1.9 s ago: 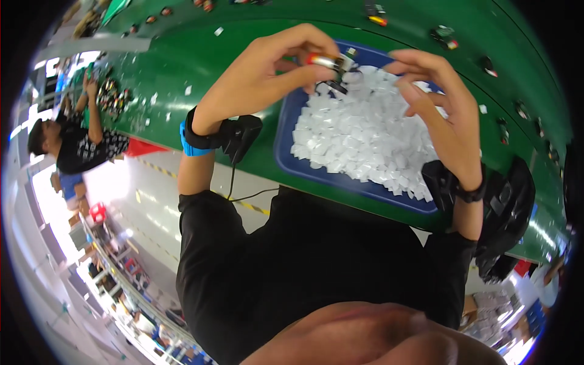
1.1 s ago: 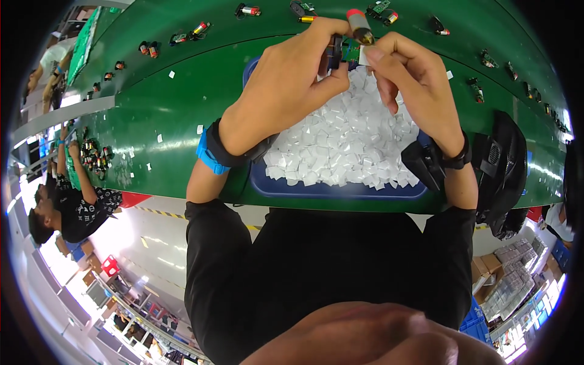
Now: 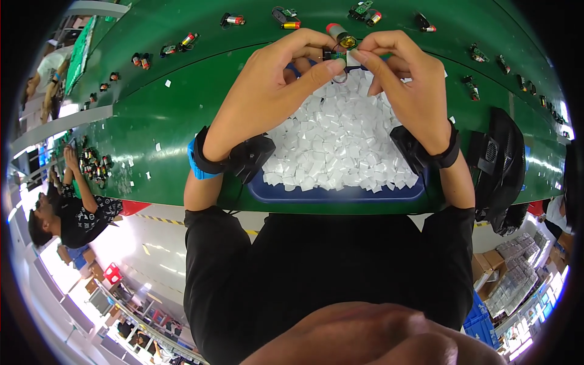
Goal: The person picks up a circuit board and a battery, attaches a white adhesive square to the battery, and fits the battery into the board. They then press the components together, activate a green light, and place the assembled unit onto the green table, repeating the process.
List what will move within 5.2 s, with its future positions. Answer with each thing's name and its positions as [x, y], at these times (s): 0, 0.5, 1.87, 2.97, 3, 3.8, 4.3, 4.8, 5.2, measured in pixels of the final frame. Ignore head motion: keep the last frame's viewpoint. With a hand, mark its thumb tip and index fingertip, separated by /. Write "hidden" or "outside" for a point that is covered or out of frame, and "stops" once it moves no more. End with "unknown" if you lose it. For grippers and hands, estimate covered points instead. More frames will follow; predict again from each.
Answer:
circuit board with red-tipped battery: [340, 47] [340, 54] [345, 69] [358, 54] [359, 55] [222, 9] [220, 13] [214, 26] [214, 26]
circuit board with red-tipped battery: [287, 18] [287, 18] [287, 18] [287, 18] [287, 18] [287, 18] [286, 20] [352, 48] [351, 53]
left hand: [340, 69]/[336, 51] [330, 59]/[331, 48] [340, 74]/[356, 55] [349, 70]/[348, 33] [350, 70]/[349, 34] [227, 10]/[214, 6] [276, 18]/[269, 12] [324, 51]/[329, 40] [338, 61]/[339, 40]
right hand: [361, 57]/[364, 48] [373, 61]/[364, 41] [368, 85]/[366, 75] [375, 62]/[360, 47] [375, 63]/[360, 47] [352, 83]/[337, 64] [353, 67]/[349, 39] [371, 62]/[362, 51] [365, 69]/[366, 46]

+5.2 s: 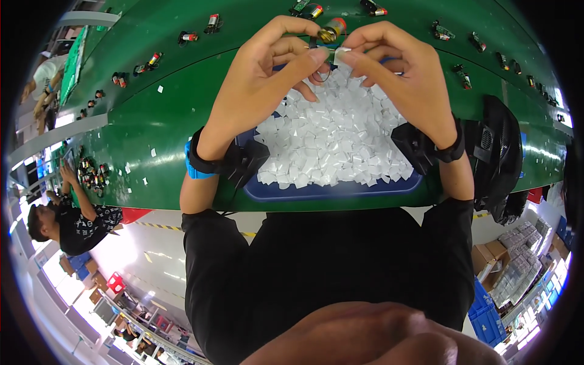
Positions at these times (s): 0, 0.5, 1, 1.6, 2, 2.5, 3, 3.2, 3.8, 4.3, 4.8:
circuit board with red-tipped battery: [328, 42] [322, 44] [334, 48] [313, 81] [323, 73] [323, 64] [328, 49] [327, 49] [333, 56] [236, 10] [224, 15]
circuit board with red-tipped battery: [307, 9] [307, 9] [307, 9] [307, 9] [307, 9] [307, 9] [307, 9] [307, 9] [307, 9] [307, 9] [269, 14]
left hand: [321, 55]/[322, 35] [312, 50]/[311, 38] [325, 62]/[321, 55] [313, 57]/[324, 61] [310, 58]/[333, 53] [337, 86]/[336, 55] [336, 70]/[332, 34] [328, 66]/[319, 26] [335, 76]/[328, 35] [252, 9]/[253, 11] [268, 12]/[257, 3]
right hand: [349, 61]/[350, 39] [357, 58]/[351, 37] [349, 59]/[345, 31] [336, 97]/[326, 77] [347, 89]/[337, 68] [357, 71]/[352, 57] [360, 61]/[365, 43] [352, 72]/[354, 49] [349, 68]/[337, 50] [337, 75]/[316, 72] [336, 80]/[329, 62]

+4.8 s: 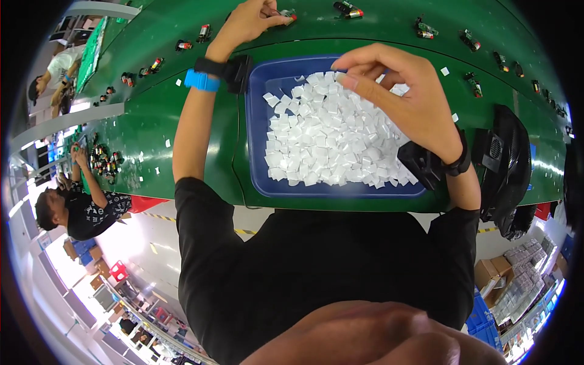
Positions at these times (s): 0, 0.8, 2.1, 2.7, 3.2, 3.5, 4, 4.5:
circuit board with red-tipped battery: [242, 15] [212, 27] stops
circuit board with red-tipped battery: [285, 16] [328, 36] [318, 57] [317, 59] [323, 34] [337, 43] [334, 46] [333, 55]
left hand: [285, 15]/[275, 5] [321, 50]/[326, 42] [332, 54]/[342, 52] [347, 81]/[349, 52] [335, 58]/[336, 31] [340, 66]/[336, 32] [340, 66]/[340, 39] [335, 52]/[339, 48]
right hand: [346, 81]/[340, 63] [363, 63]/[361, 54] [360, 77]/[355, 63] [363, 71]/[359, 61] [365, 69]/[369, 42] [358, 61]/[352, 45] [358, 58]/[359, 35] [353, 78]/[351, 50]

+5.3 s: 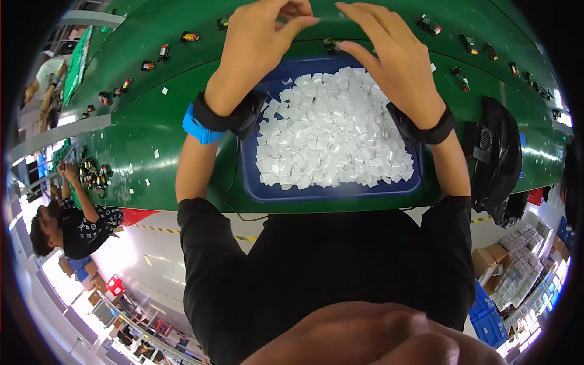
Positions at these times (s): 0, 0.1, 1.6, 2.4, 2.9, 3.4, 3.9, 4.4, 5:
circuit board with red-tipped battery: [332, 44] [336, 42] [328, 36] [334, 34] [337, 60] [322, 51] [330, 48] [341, 37] [338, 41]
left hand: [317, 10]/[304, 11] [317, 16]/[303, 17] [324, 51]/[320, 13] [321, 57]/[322, 30] [325, 61]/[327, 39] [318, 48]/[332, 30] [339, 67]/[345, 47] [333, 56]/[330, 22] [331, 52]/[331, 24]
right hand: [348, 33]/[345, 13] [349, 34]/[344, 16] [352, 47]/[348, 38] [365, 45]/[362, 28] [355, 74]/[346, 54] [348, 68]/[343, 56] [358, 61]/[351, 41] [362, 43]/[342, 43] [368, 39]/[334, 51]

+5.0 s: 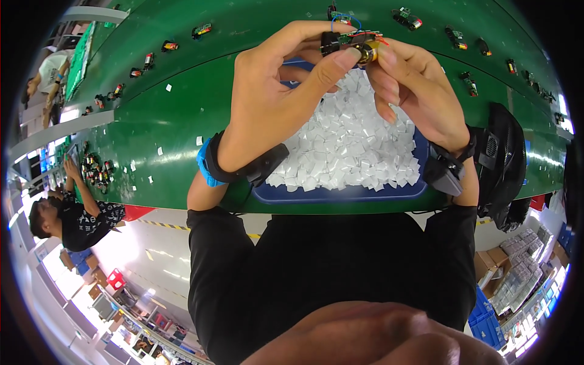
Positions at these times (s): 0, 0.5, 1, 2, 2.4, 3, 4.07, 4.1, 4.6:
circuit board with red-tipped battery: [352, 46] [355, 47] [352, 54] [366, 55] [361, 58] [365, 68] hidden hidden [262, 10]
circuit board with red-tipped battery: [339, 16] [339, 16] [339, 16] [339, 16] [339, 16] [339, 16] [297, 17] [296, 17] [349, 32]
left hand: [345, 57]/[345, 27] [347, 48]/[346, 34] [366, 79]/[347, 34] [356, 83]/[349, 22] [357, 82]/[349, 36] [348, 77]/[357, 44] outside [291, 6]/outside [347, 52]/[334, 31]
right hand: [383, 45]/[346, 54] [382, 46]/[356, 74] [386, 54]/[349, 70] [378, 76]/[359, 61] [368, 78]/[368, 50] [365, 86]/[367, 68] [362, 67]/[363, 41] [363, 66]/[364, 41] [369, 44]/[353, 70]

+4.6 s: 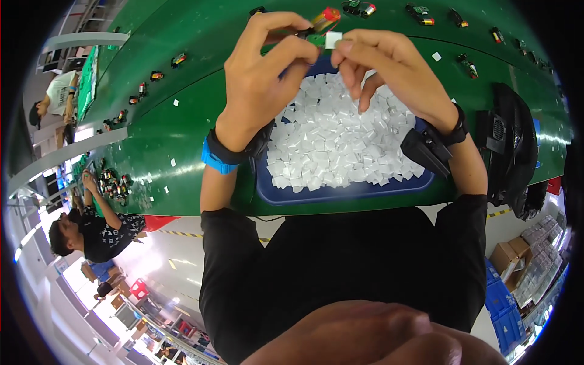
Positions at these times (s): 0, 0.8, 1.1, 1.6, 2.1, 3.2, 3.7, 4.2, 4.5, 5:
circuit board with red-tipped battery: [323, 30] [333, 39] [323, 33] [329, 47] [325, 71] [329, 64] [324, 43] [326, 47] [319, 47] [291, 32]
left hand: [326, 49]/[312, 32] [326, 59]/[321, 50] [314, 49]/[312, 46] [326, 57]/[315, 47] [317, 54]/[321, 64] [329, 85]/[337, 57] [326, 63]/[319, 27] [329, 64]/[323, 30] [326, 60]/[321, 32] [293, 30]/[305, 29]
right hand: [345, 39]/[337, 66] [354, 42]/[353, 33] [357, 56]/[352, 46] [347, 57]/[340, 39] [347, 78]/[336, 63] [354, 68]/[345, 53] [349, 55]/[357, 18] [353, 52]/[359, 23] [345, 57]/[341, 31] [403, 52]/[390, 4]

